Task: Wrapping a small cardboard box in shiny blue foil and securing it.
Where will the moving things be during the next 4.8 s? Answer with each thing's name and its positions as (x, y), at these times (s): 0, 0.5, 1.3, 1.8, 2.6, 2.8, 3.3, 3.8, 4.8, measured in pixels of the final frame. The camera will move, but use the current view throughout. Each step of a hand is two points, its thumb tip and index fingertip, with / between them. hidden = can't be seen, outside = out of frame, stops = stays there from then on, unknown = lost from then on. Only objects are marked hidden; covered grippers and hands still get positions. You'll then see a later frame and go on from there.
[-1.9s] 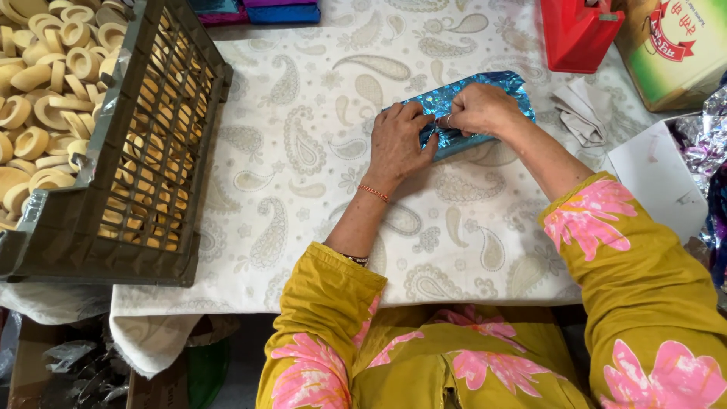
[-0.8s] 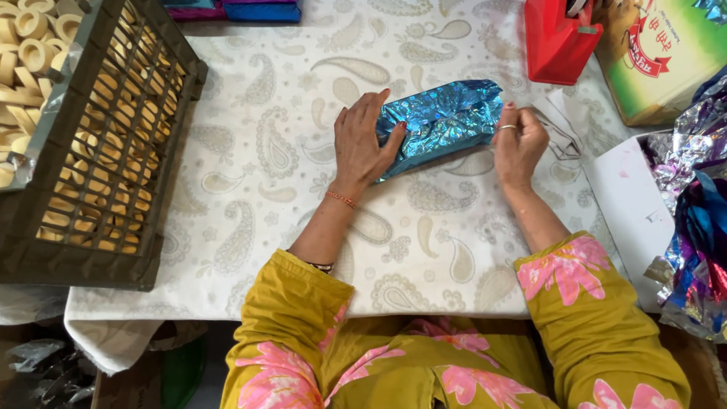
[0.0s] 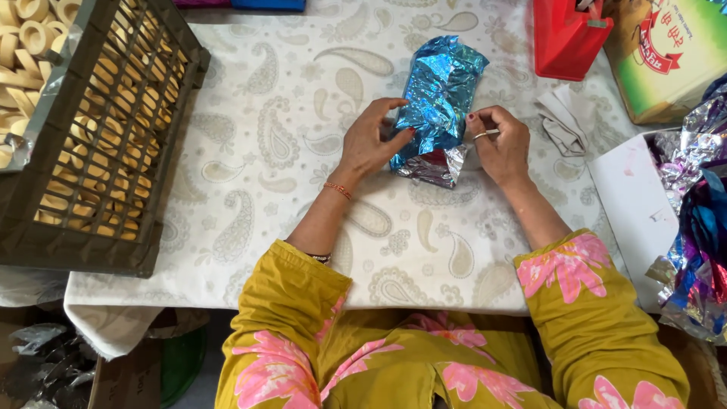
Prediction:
left hand: (412, 133)/(402, 104) (410, 146)/(412, 129) (421, 167)/(420, 152) (424, 157)/(432, 128) (419, 140)/(426, 126) (421, 135)/(425, 123) (418, 131)/(421, 121) (421, 133)/(423, 127) (400, 113)/(392, 96)
right hand: (471, 114)/(475, 117) (438, 157)/(457, 128) (431, 171)/(435, 167) (459, 136)/(459, 121) (445, 147)/(445, 130) (440, 152)/(440, 132) (444, 149)/(441, 133) (439, 150)/(435, 139) (465, 118)/(472, 117)

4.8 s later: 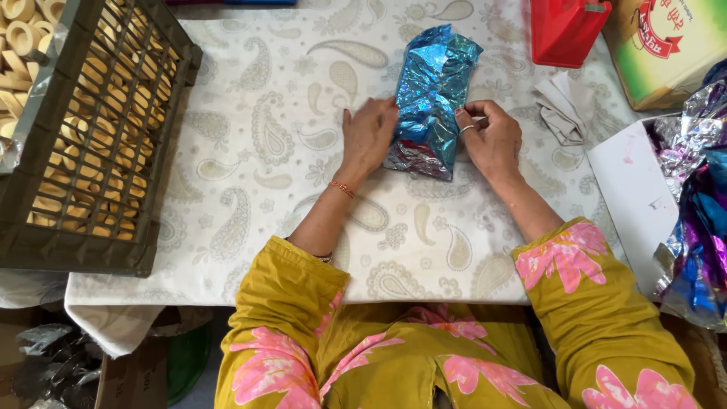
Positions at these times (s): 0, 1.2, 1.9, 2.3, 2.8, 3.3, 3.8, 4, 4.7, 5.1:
small box wrapped in shiny blue foil: (432, 102) (449, 120) (454, 125) (451, 131) (449, 134) (447, 134) (445, 133) (446, 132) (441, 133) (438, 137)
left hand: (395, 108)/(386, 92) (406, 130)/(413, 118) (435, 149)/(421, 99) (446, 150)/(423, 101) (439, 144)/(425, 113) (435, 140)/(425, 111) (428, 143)/(410, 111) (423, 143)/(403, 120) (422, 122)/(417, 112) (408, 146)/(379, 128)
right hand: (460, 113)/(467, 111) (461, 121)/(478, 103) (453, 149)/(466, 96) (449, 156)/(470, 92) (446, 146)/(469, 102) (445, 136)/(462, 115) (446, 136)/(460, 123) stops

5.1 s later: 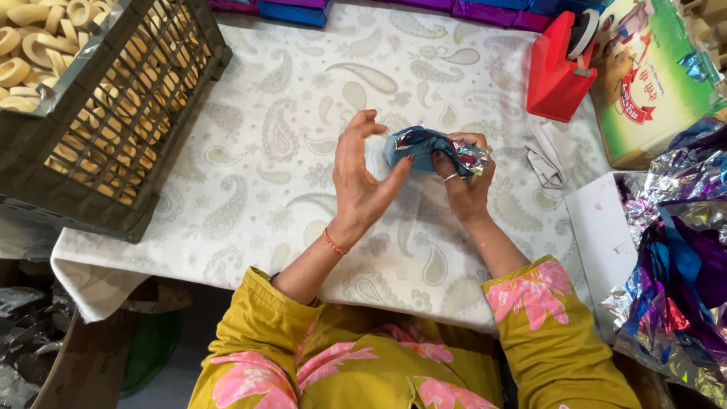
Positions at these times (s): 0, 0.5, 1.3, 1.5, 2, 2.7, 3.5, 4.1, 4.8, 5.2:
left hand: (402, 153)/(379, 132) (419, 155)/(400, 143) (429, 151)/(424, 133) (430, 148)/(427, 134) (431, 145)/(425, 136) (433, 150)/(424, 139) (429, 145)/(424, 137) (433, 146)/(424, 132) (429, 146)/(410, 123) (409, 147)/(396, 137)
right hand: (438, 153)/(450, 142) (438, 154)/(453, 142) (440, 153)/(454, 140) (441, 153)/(455, 138) (466, 159)/(495, 136) (486, 149)/(496, 147) (468, 151)/(484, 150) (459, 156)/(459, 143) (452, 151)/(463, 131) (451, 149)/(457, 137)

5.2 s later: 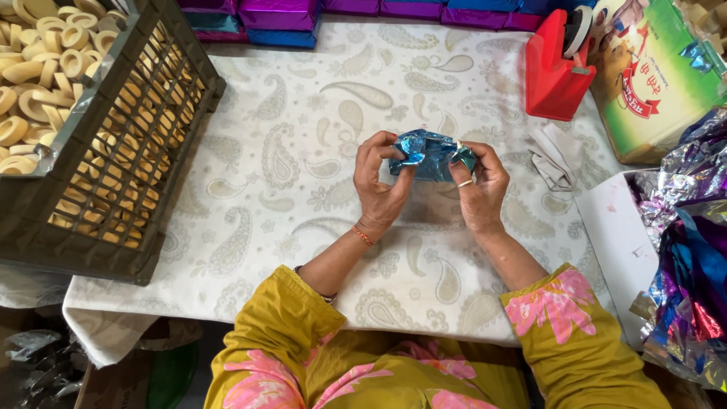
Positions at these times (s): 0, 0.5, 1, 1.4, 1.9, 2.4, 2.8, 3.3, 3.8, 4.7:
small box wrapped in shiny blue foil: (432, 157) (433, 157) (434, 157) (436, 157) (436, 160) (437, 171) stops
left hand: (409, 164)/(396, 156) (410, 164)/(410, 156) (420, 163)/(421, 146) (421, 171)/(427, 155) (427, 185)/(430, 157) (437, 185)/(420, 140) (417, 169)/(423, 151) (422, 169)/(424, 150) (418, 172)/(425, 161) (421, 178)/(425, 160)
right hand: (452, 162)/(457, 149) (453, 161)/(458, 148) (455, 162)/(460, 148) (461, 168)/(456, 156) (464, 165)/(459, 156) (465, 161)/(464, 154) (461, 161)/(462, 155) (458, 161)/(459, 156) (457, 164)/(460, 157) (443, 175)/(457, 156)

